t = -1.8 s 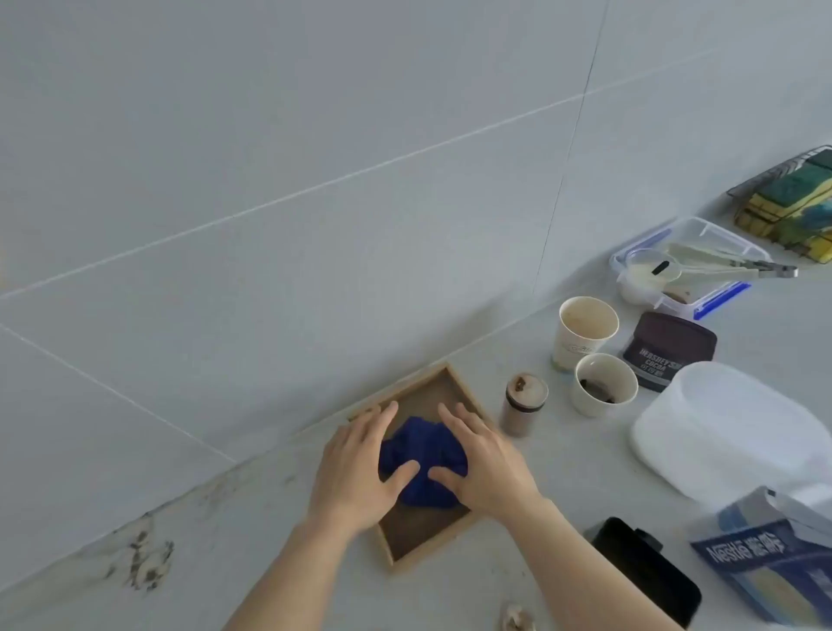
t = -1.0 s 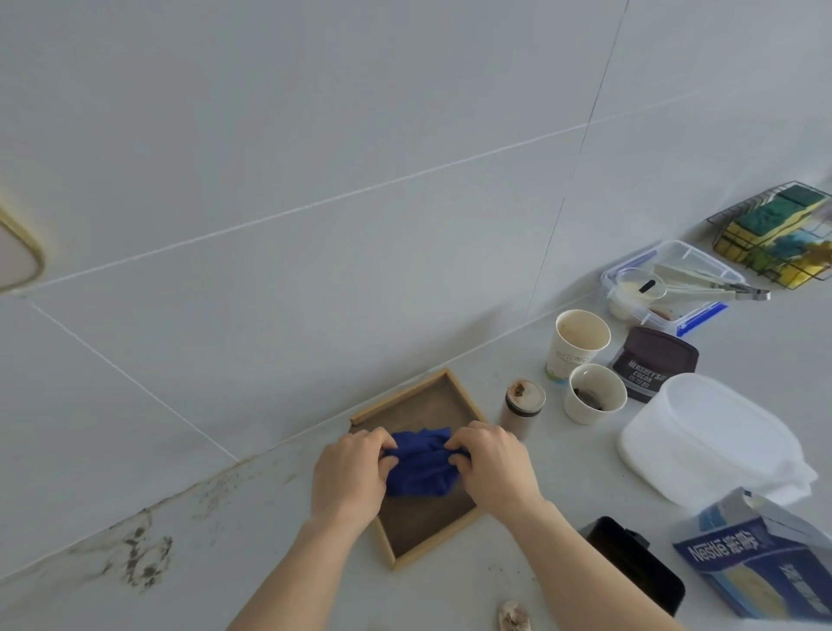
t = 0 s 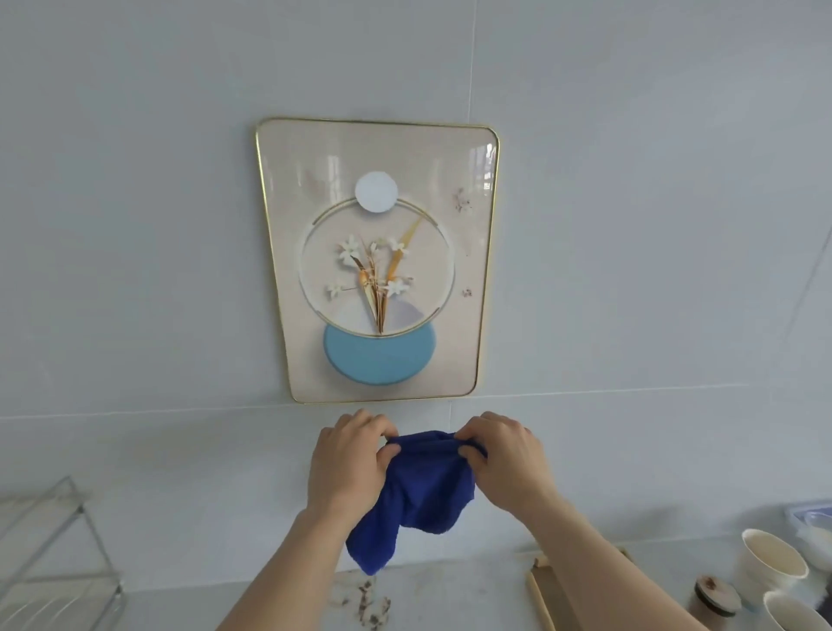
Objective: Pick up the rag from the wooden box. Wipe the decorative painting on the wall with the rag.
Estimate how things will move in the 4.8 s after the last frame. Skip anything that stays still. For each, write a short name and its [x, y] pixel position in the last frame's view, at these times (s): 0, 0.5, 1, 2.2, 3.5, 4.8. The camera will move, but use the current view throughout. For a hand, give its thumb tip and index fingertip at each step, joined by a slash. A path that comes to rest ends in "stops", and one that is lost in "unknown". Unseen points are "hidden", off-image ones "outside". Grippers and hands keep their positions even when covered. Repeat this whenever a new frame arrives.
dark blue rag: [419, 488] [397, 443] [465, 401] [474, 275] [479, 371] [505, 241]
left hand: [394, 434]/[396, 435] [373, 385]/[370, 383] [443, 317]/[442, 313] [425, 256]/[410, 211] stops
right hand: [472, 444]/[455, 440] [448, 393]/[432, 391] [479, 294]/[449, 305] [475, 244]/[470, 217] [489, 314]/[482, 313] [455, 214]/[455, 189]

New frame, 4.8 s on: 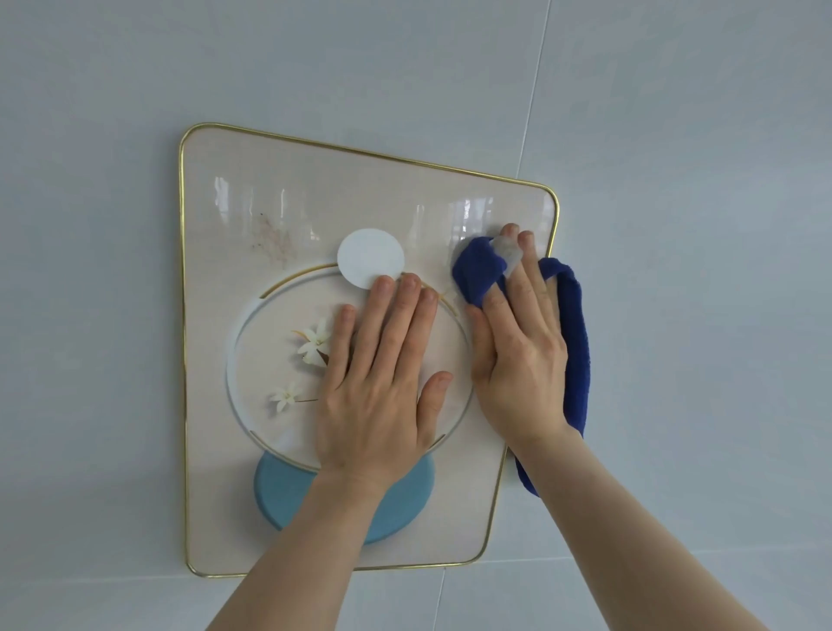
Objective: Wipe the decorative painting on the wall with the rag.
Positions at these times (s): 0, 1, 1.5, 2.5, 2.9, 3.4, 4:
dark blue rag: [562, 351] [526, 522] [571, 530] [247, 408] [273, 427] [318, 465] [373, 492]
left hand: [437, 362]/[418, 289] [439, 365]/[418, 291] [428, 370]/[419, 293] [201, 289]/[186, 216] [194, 290]/[186, 216] [201, 290]/[182, 214] [207, 288]/[180, 214]
right hand: [482, 300]/[483, 263] [551, 473]/[512, 441] [541, 423]/[553, 453] [243, 260]/[242, 195] [256, 289]/[235, 234] [328, 343]/[267, 294] [383, 390]/[337, 370]

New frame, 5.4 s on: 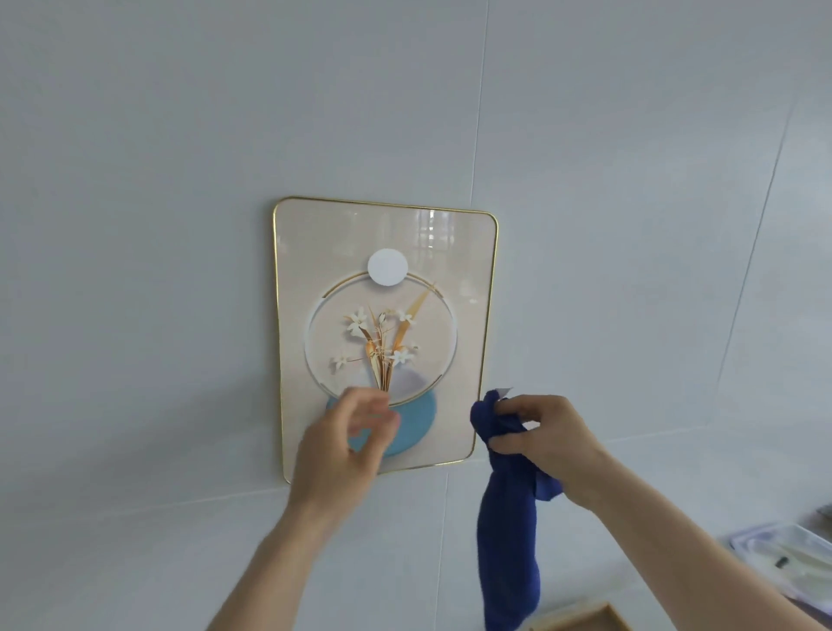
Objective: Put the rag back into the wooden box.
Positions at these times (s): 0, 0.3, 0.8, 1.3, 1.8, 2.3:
dark blue rag: [510, 507] [468, 543] [472, 550] [564, 538] [628, 593] outside
left hand: [395, 413]/[390, 400] [473, 501]/[453, 446] [462, 470]/[463, 468] [530, 482]/[525, 480] [592, 552]/[586, 557] outside
right hand: [495, 447]/[488, 417] [473, 445]/[483, 425] [522, 510]/[525, 520] [617, 492]/[611, 491] [664, 550]/[654, 547] [655, 625]/[649, 625]

